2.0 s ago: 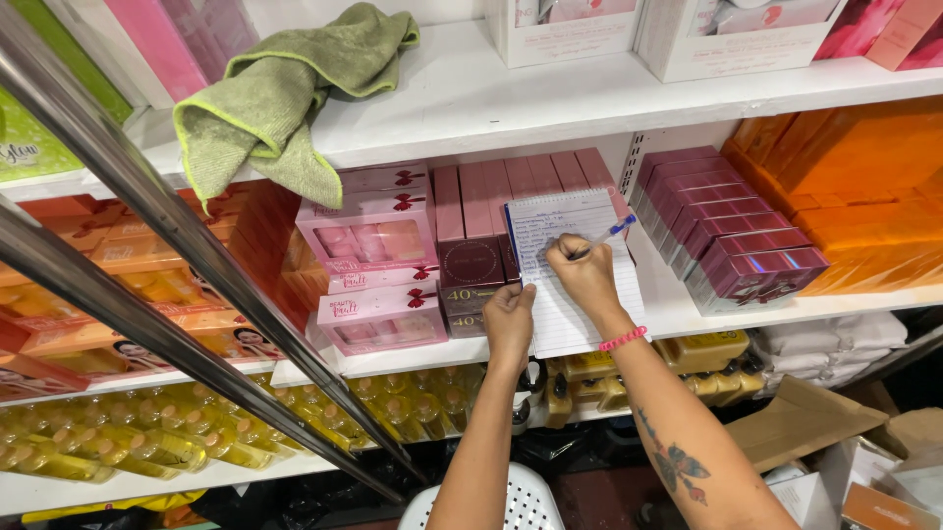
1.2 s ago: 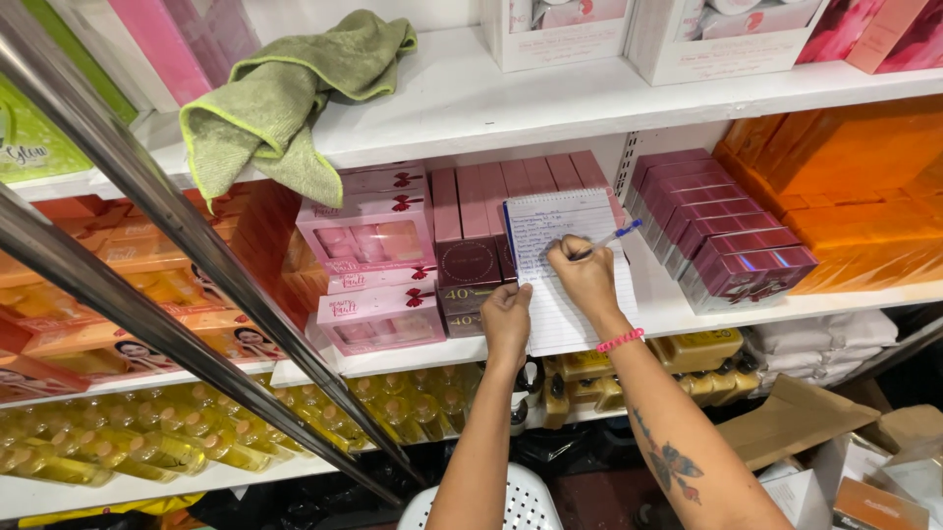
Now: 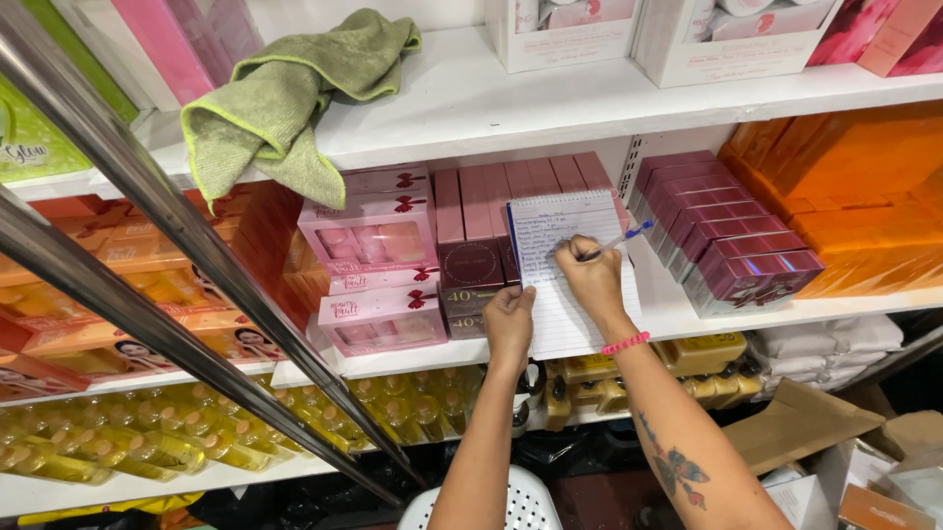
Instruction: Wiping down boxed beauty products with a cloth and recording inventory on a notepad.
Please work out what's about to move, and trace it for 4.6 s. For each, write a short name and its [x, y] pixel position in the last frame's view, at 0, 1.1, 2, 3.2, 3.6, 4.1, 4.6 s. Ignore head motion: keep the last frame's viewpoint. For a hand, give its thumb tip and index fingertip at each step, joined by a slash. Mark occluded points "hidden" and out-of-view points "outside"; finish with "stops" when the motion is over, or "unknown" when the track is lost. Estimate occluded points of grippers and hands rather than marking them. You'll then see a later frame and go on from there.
blue ballpoint pen: [614, 241] [615, 239] [610, 244] [622, 245] [620, 242] [625, 245] [633, 243]

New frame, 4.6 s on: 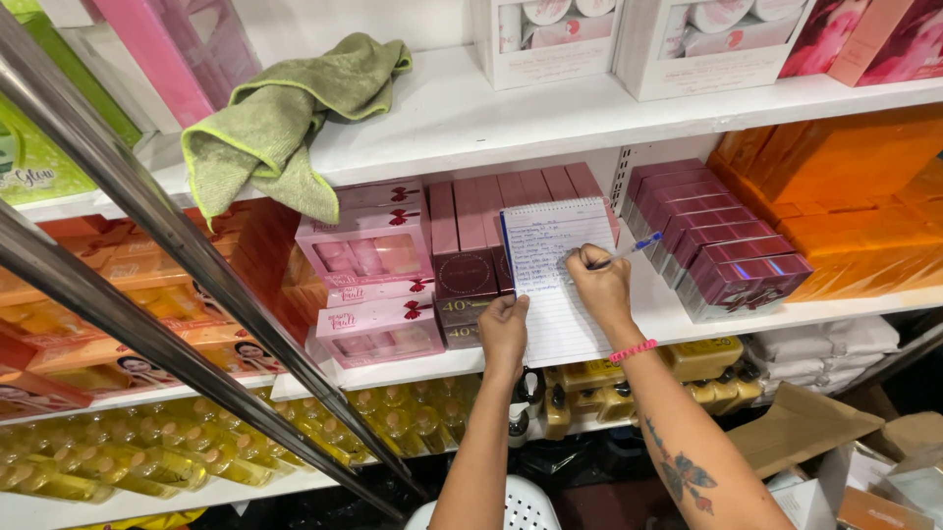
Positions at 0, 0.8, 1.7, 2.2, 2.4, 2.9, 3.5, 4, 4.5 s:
white lined spiral notepad: [563, 281] [562, 281] [560, 280] [558, 283] [559, 282] [562, 292] [532, 246] [540, 246] [533, 253]
blue ballpoint pen: [625, 252] [622, 251] [619, 247] [618, 251] [617, 250] [628, 221] [532, 237] [529, 235] [535, 255]
green microfiber cloth: [284, 122] [284, 122] [284, 122] [284, 122] [284, 122] [284, 122] [284, 122] [284, 122] [278, 90]
left hand: [524, 296]/[528, 300] [523, 295]/[527, 300] [541, 300]/[537, 298] [540, 300]/[536, 299] [541, 301]/[537, 301] [536, 301]/[528, 304] [504, 262]/[482, 245] [445, 256]/[433, 236] [256, 125]/[194, 70]
right hand: [572, 253]/[586, 276] [573, 251]/[586, 276] [571, 256]/[586, 274] [571, 254]/[585, 274] [572, 256]/[582, 277] [581, 218]/[581, 251] [537, 251]/[559, 240] [518, 256]/[538, 237] [457, 311]/[473, 299]

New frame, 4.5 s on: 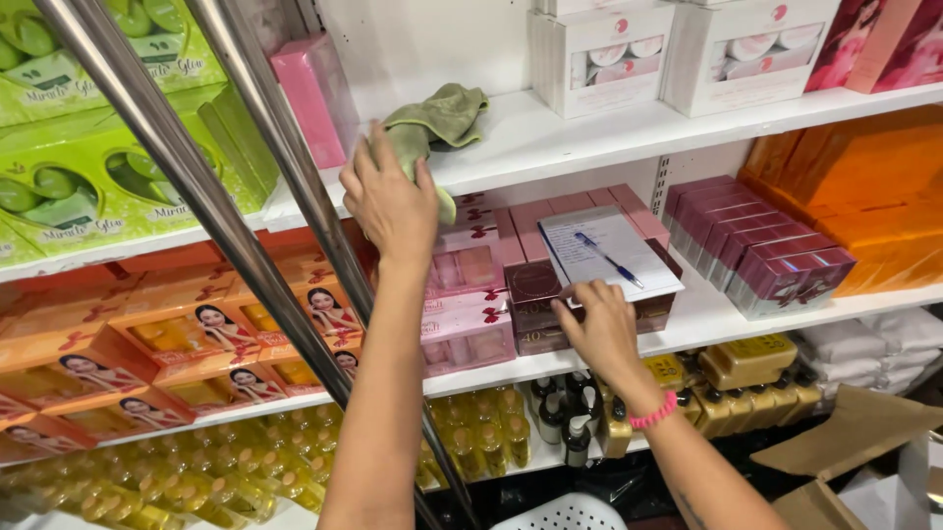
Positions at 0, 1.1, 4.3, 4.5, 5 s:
green microfiber cloth: [424, 135] [688, 447] outside outside [799, 480]
white and gold product box: hidden hidden [739, 475] [751, 480] outside
left hand: [418, 160]/[383, 123] outside/[804, 511] [736, 467]/[726, 445] [744, 464]/[693, 425] [734, 472]/[776, 482]
right hand: [553, 307]/[565, 298] [706, 497]/[697, 468] outside outside [794, 494]/[767, 475]

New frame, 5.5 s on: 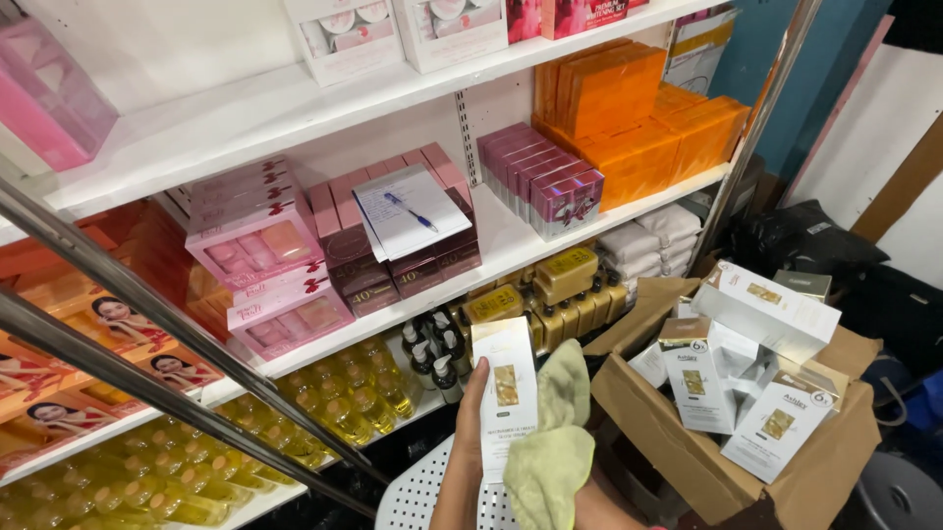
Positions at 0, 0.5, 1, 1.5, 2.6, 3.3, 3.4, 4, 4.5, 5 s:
green microfiber cloth: [551, 442] [578, 387] [535, 426] [529, 380] [535, 414] [547, 442] [557, 413] [582, 404] [534, 486] [516, 403]
white and gold product box: [508, 400] [520, 386] [540, 428] [554, 459] hidden [515, 388] [539, 459] [527, 450] [486, 427] [534, 482]
left hand: [480, 360]/[522, 358] [493, 373]/[516, 361] [506, 432]/[537, 426] [512, 416]/[533, 412] [480, 399]/[514, 406] [502, 419]/[533, 420] [514, 425]/[543, 428] [505, 413]/[549, 409] [462, 412]/[501, 403] [490, 431]/[510, 421]
right hand: [573, 405]/[554, 394] [576, 363]/[554, 363] [524, 366]/[523, 349] [522, 339]/[521, 315] [515, 398]/[513, 365] [553, 378]/[544, 384] [572, 354]/[555, 365] [571, 337]/[566, 341] [507, 484]/[502, 462] [504, 366]/[502, 335]

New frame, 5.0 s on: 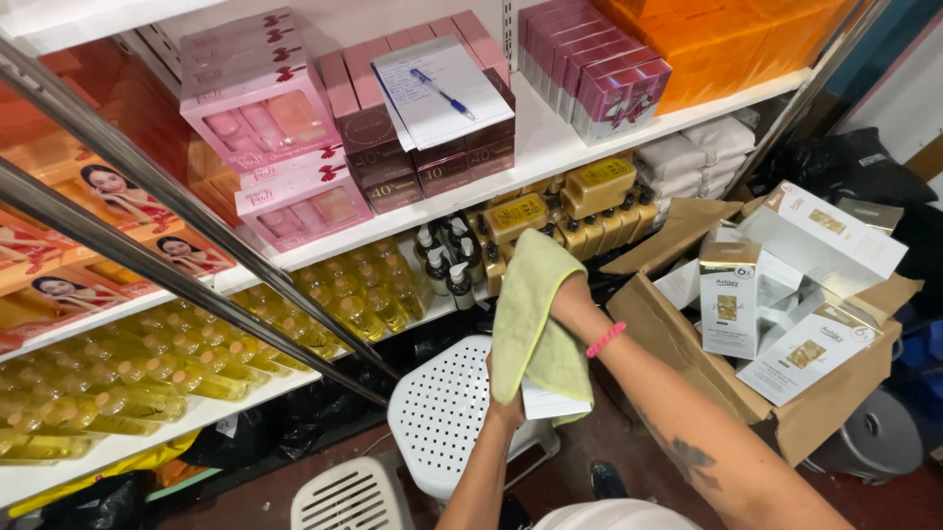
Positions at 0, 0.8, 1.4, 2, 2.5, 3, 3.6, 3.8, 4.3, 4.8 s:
green microfiber cloth: [533, 317] [536, 311] [532, 378] [524, 374] [522, 364] [538, 349] [769, 331] [897, 312] [909, 298] [779, 315]
white and gold product box: [551, 392] [517, 344] [496, 315] [472, 339] [479, 340] [484, 338] [523, 356] stops
white and gold product box: [728, 302] [728, 302] [728, 302] [728, 302] [728, 302] [728, 302] [728, 302] [728, 302] [713, 290] [700, 260]
left hand: [506, 341]/[526, 334] [510, 306]/[532, 308] [485, 322]/[502, 327] [482, 359]/[460, 333] [486, 370]/[457, 328] [500, 362]/[455, 307] [682, 287]/[659, 243] [753, 280]/[710, 234] [751, 312]/[683, 286] [691, 275]/[689, 272]
right hand: [524, 278]/[524, 247] [518, 338]/[518, 302] [529, 330]/[515, 333] [508, 332]/[496, 343] [505, 325]/[492, 328] [526, 301]/[498, 304] [770, 296]/[775, 257] [826, 291]/[837, 254] [815, 308]/[821, 281] [740, 322]/[743, 296]

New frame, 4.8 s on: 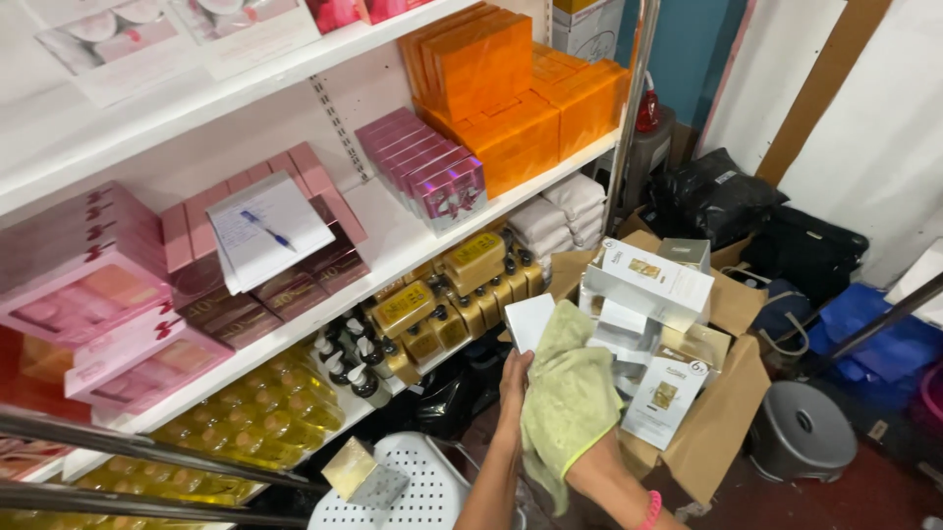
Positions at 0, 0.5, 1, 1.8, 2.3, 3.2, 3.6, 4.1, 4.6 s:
green microfiber cloth: [569, 397] [528, 390] [542, 389] [517, 404] [529, 391] [504, 384] [521, 468] [563, 395] [536, 487]
white and gold product box: [533, 336] [486, 391] [506, 406] [479, 392] [493, 404] [474, 390] [474, 385] [541, 397] [498, 377]
left hand: [525, 354]/[533, 346] [463, 383]/[504, 377] [450, 406]/[485, 388] [448, 382]/[447, 354] [444, 401]/[496, 394] [435, 389]/[453, 367] [430, 380]/[459, 372] [494, 404]/[473, 368] [446, 380]/[434, 366]
right hand: [536, 412]/[537, 384] [518, 344]/[510, 340] [513, 333]/[497, 330] [523, 327]/[508, 323] [509, 324]/[499, 324] [491, 335]/[472, 348] [503, 426]/[493, 397] [537, 350]/[513, 348] [516, 403]/[494, 390]

